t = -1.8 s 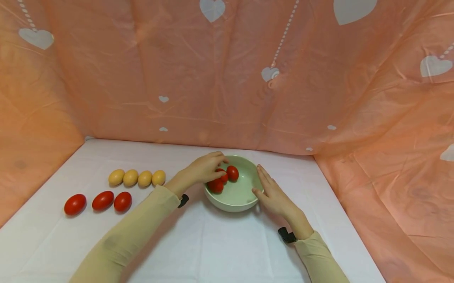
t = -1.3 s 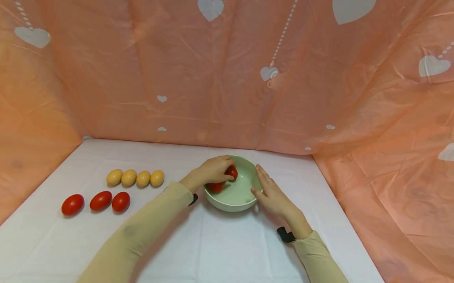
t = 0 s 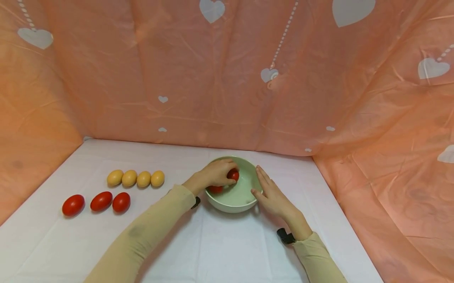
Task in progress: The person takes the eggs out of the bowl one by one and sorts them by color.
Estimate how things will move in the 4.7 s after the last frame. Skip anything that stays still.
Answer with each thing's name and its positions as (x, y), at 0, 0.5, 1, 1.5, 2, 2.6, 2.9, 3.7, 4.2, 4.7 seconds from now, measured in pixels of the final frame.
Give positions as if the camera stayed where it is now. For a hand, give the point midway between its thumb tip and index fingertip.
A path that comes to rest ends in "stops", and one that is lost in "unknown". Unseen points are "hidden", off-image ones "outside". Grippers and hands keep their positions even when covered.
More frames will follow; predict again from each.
red egg: (233, 175) (235, 173) (231, 169) (221, 169) (201, 178) (175, 190) (165, 195) (145, 205) (141, 207) (139, 206)
left hand: (235, 177) (235, 175) (231, 171) (221, 171) (200, 180) (175, 192) (164, 198) (146, 208) (142, 209) (140, 208)

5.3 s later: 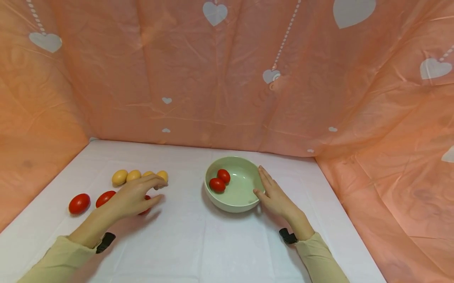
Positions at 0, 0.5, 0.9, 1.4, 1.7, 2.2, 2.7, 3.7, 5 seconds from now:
red egg: (223, 176) (223, 176) (223, 176) (223, 176) (223, 176) (228, 178) (230, 178) (233, 176) (193, 182)
left hand: (162, 192) (187, 180) (206, 172) (223, 170) (227, 172) (229, 177) (232, 180) (236, 177) (198, 184)

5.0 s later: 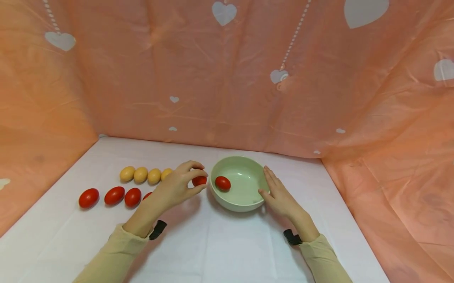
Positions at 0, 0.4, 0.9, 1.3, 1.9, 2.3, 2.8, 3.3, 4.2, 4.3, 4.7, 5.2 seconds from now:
red egg: (199, 180) (185, 190) (172, 198) (167, 200) (165, 201) (164, 201) (167, 197) stops
left hand: (203, 183) (189, 192) (175, 199) (170, 202) (168, 204) (169, 204) (182, 192) (204, 181) (222, 178) (223, 179) (227, 182) (229, 186)

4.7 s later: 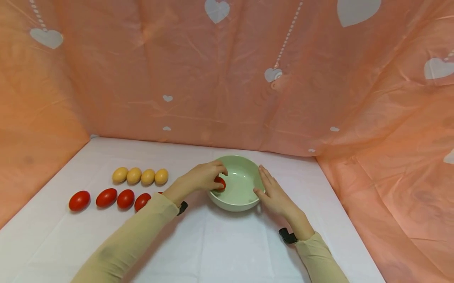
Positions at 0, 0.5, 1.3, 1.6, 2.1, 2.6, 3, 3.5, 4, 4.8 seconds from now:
red egg: (219, 184) (222, 187) (225, 186) (226, 182) (223, 178) (208, 178) (190, 187) (180, 197) (176, 201) (173, 203)
left hand: (222, 182) (224, 186) (224, 189) (227, 186) (223, 181) (208, 181) (190, 190) (180, 201) (176, 204) (175, 208)

